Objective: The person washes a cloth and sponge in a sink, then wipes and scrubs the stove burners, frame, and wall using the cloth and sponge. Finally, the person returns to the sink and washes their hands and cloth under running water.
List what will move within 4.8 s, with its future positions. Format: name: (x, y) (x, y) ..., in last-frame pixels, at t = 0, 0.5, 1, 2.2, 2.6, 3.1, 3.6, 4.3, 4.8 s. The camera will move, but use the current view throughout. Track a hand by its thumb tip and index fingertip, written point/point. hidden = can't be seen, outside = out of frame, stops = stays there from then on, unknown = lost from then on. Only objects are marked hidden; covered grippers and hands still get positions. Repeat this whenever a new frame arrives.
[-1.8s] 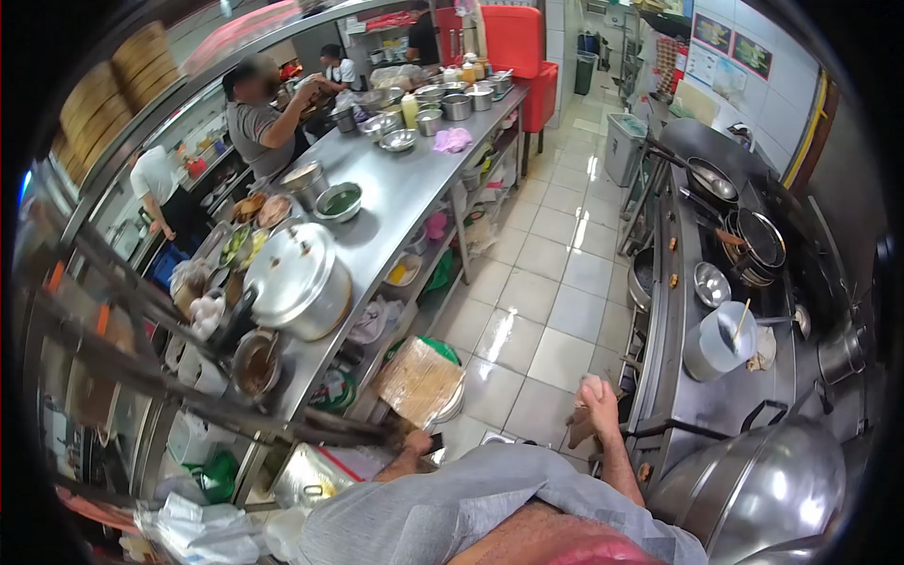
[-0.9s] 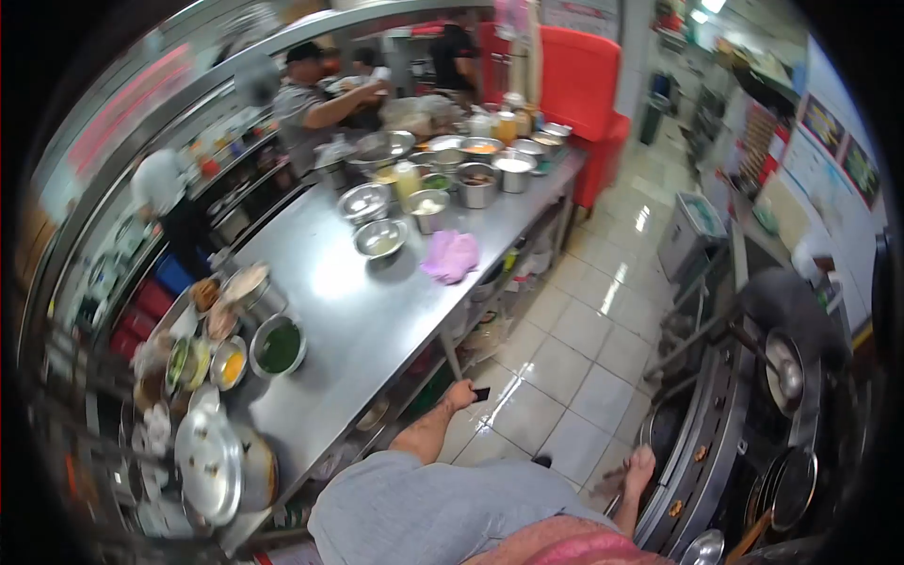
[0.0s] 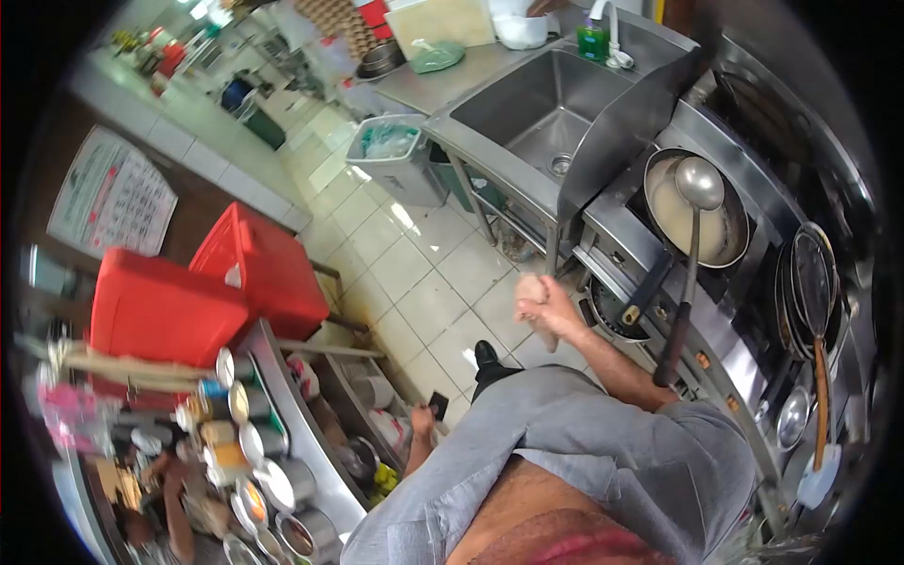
beige cloth: (535, 305) (489, 92) (604, 87) (582, 94) (592, 76) (591, 91) (583, 78) (594, 76) (588, 99)
black square scouring sponge: (438, 405) (407, 153) (446, 94) stops
left hand: (437, 408)/(432, 408) (404, 151)/(402, 144) (440, 91)/(436, 82) (591, 72)/(599, 79) (590, 65)/(608, 79) (612, 69)/(611, 67) (583, 62)/(596, 69) (603, 61)/(608, 63) (604, 89)/(601, 86)
right hand: (521, 302)/(531, 280) (516, 48)/(513, 54) (622, 56)/(620, 64) (599, 71)/(602, 74) (599, 49)/(603, 53) (612, 96)/(602, 89) (600, 76)/(603, 74) (610, 68)/(603, 71) (581, 95)/(592, 91)

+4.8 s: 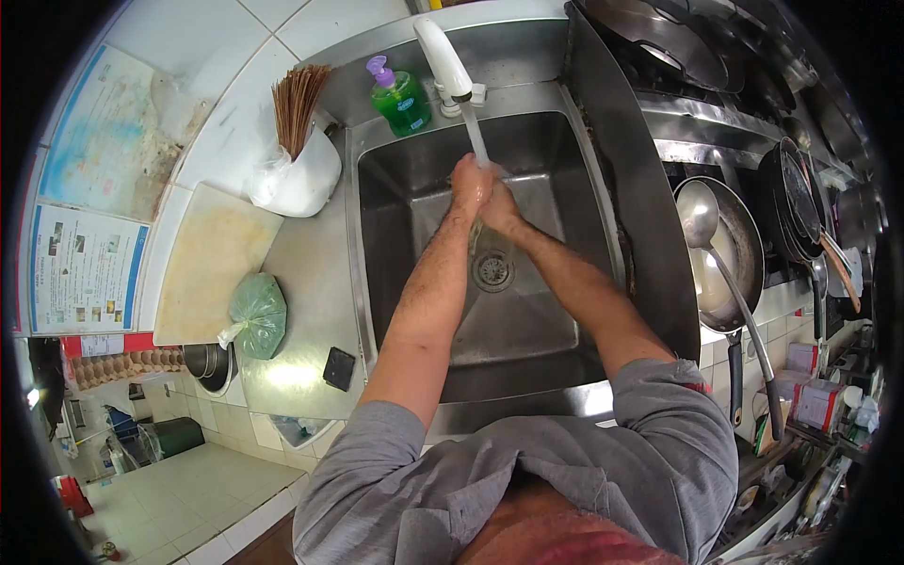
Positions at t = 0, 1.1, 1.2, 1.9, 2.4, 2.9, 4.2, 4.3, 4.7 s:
beige cloth: (483, 198) (465, 193) (472, 178) (487, 192) (477, 255) (481, 299) (682, 527) (698, 521) (723, 477)
black square scouring sponge: (339, 369) (339, 369) (339, 369) (339, 369) (339, 369) (339, 369) (655, 526) (674, 521) (717, 478)
left hand: (494, 168)/(482, 164) (525, 175)/(505, 179) (505, 168)/(484, 168) (494, 169)/(488, 162) (490, 228)/(480, 223) (478, 287)/(478, 283) (653, 530)/(661, 526) (680, 521)/(686, 514) (725, 480)/(727, 472)
right hand: (466, 198)/(470, 176) (509, 162)/(486, 161) (497, 157)/(482, 158) (460, 86)/(466, 74) (472, 247)/(459, 251) (457, 321)/(464, 311) (681, 539)/(692, 510) (692, 540)/(700, 513) (732, 510)/(731, 501)

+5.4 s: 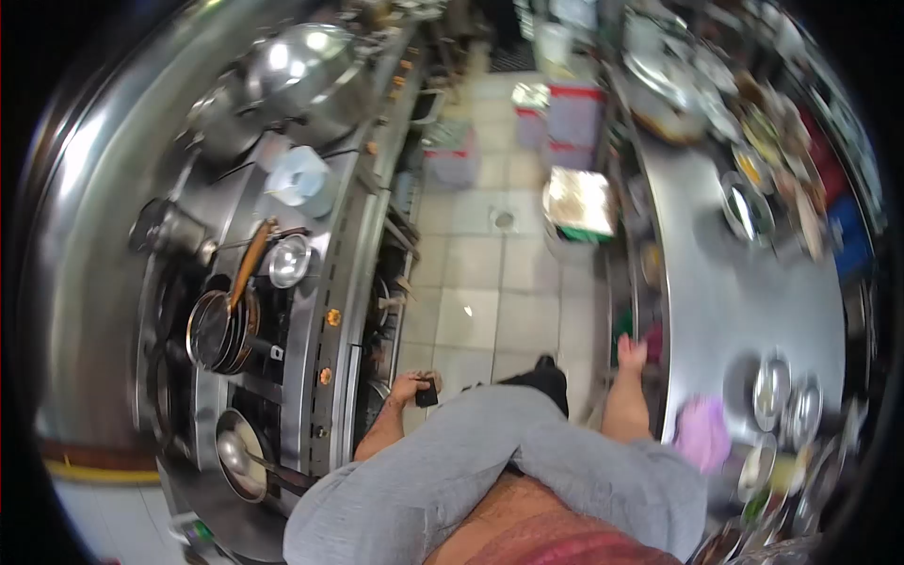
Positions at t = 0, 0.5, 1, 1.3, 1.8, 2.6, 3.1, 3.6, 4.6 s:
beige cloth: (428, 381) (439, 332) (460, 276) (456, 223) (431, 183) (416, 124) (421, 122) (412, 70) (408, 70)
black square scouring sponge: (425, 393) (434, 346) (455, 289) (453, 235) (429, 192) (421, 128) (428, 123) (422, 68) (397, 75)
bright pink towel: (654, 343) (644, 347) (615, 330) (582, 228) (520, 108) (414, 31) (312, 13) (295, 18) (267, 28)
left hand: (428, 387)/(427, 382) (441, 338)/(434, 328) (460, 281)/(456, 279) (457, 228)/(454, 227) (429, 185)/(428, 187) (418, 121)/(417, 125) (425, 118)/(425, 121) (417, 67)/(414, 71) (389, 78)/(387, 85)
right hand: (645, 338)/(632, 337) (645, 335)/(637, 344) (620, 322)/(629, 335) (578, 230)/(586, 228) (523, 98)/(529, 98) (405, 18)/(405, 21) outside (342, 30)/(336, 35) (395, 71)/(394, 79)

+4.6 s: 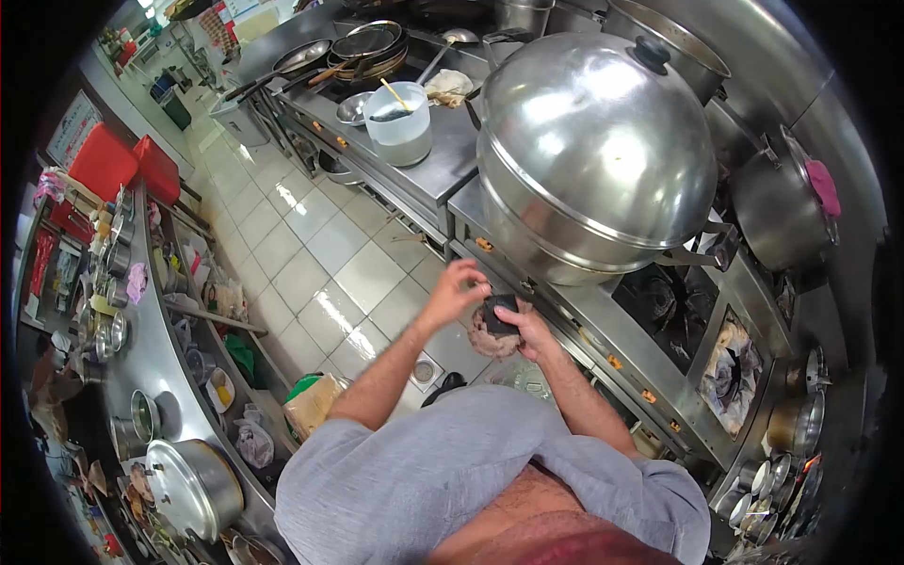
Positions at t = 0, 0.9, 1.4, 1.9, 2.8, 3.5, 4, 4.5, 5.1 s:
beige cloth: (490, 335) (383, 203) (412, 318) (530, 435) (680, 366) (698, 398) (694, 395) (695, 387) (657, 353)
black square scouring sponge: (500, 314) (394, 189) (420, 307) (542, 433) (692, 358) (692, 400) (689, 396) (705, 391) hidden
translucent plastic tub with scrubbers and a stick: (398, 123) (397, 127) (413, 233) (592, 381) (710, 294) stops
left hand: (488, 290)/(483, 282) (390, 152)/(385, 147) (400, 280)/(390, 276) (560, 430)/(555, 423) (713, 323)/(715, 315) (574, 398)/(579, 388) (603, 423)/(606, 412) (691, 406)/(689, 371) (652, 368)/(665, 352)
right hand: (497, 309)/(491, 302) (391, 184)/(394, 178) (416, 303)/(428, 277) (546, 433)/(562, 407) (697, 354)/(702, 347) (690, 399)/(702, 398) (687, 396)/(700, 394) (711, 389)/(706, 378) (719, 285)/(715, 270)

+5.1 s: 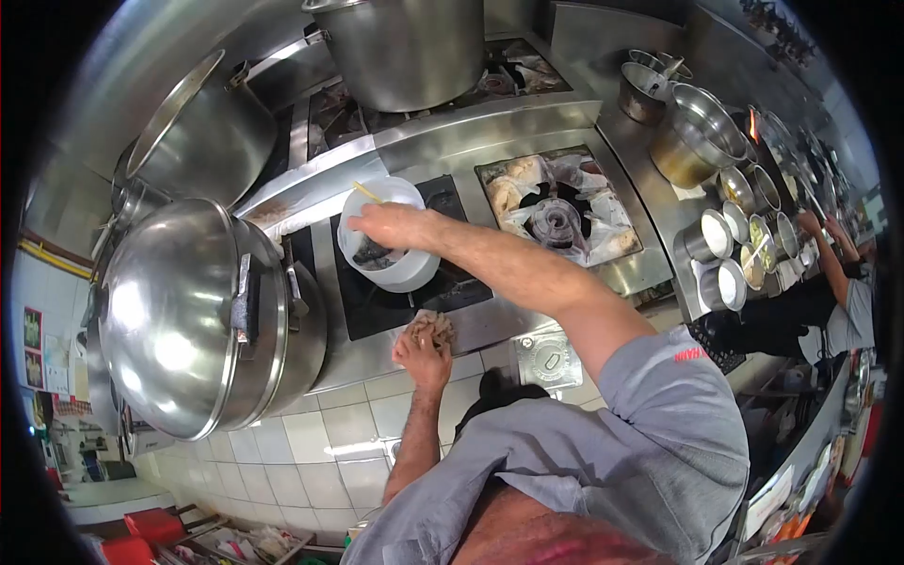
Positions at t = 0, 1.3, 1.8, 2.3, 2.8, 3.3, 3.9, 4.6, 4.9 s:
beige cloth: (427, 333) (559, 297) (566, 283) (552, 292) (551, 287) (549, 285) (546, 291) (544, 304) (545, 307)
left hand: (442, 344)/(429, 325) (573, 308)/(568, 278) (577, 299)/(576, 271) (552, 311)/(560, 289) (557, 306)/(559, 283) (556, 298)/(557, 280) (558, 307)/(553, 285) (546, 320)/(547, 302) (544, 322)/(545, 303)
right hand: (376, 230)/(360, 226) (518, 106)/(506, 94) (532, 112)/(530, 102) (571, 79)/(569, 76) (544, 55)/(538, 53) (540, 47)/(538, 47) (522, 25)/(520, 20) outside outside

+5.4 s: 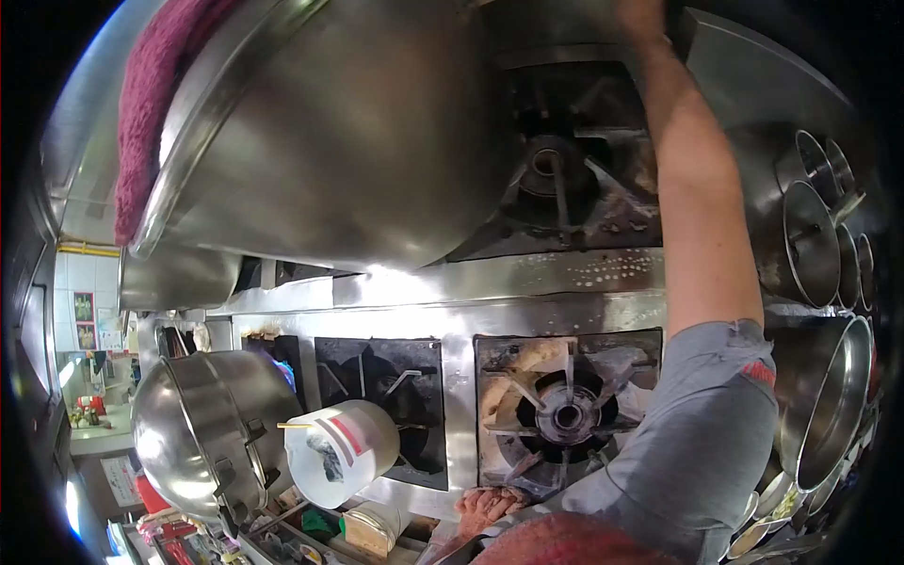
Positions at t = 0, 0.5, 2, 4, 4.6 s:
right hand: outside outside outside/(594, 11) outside outside

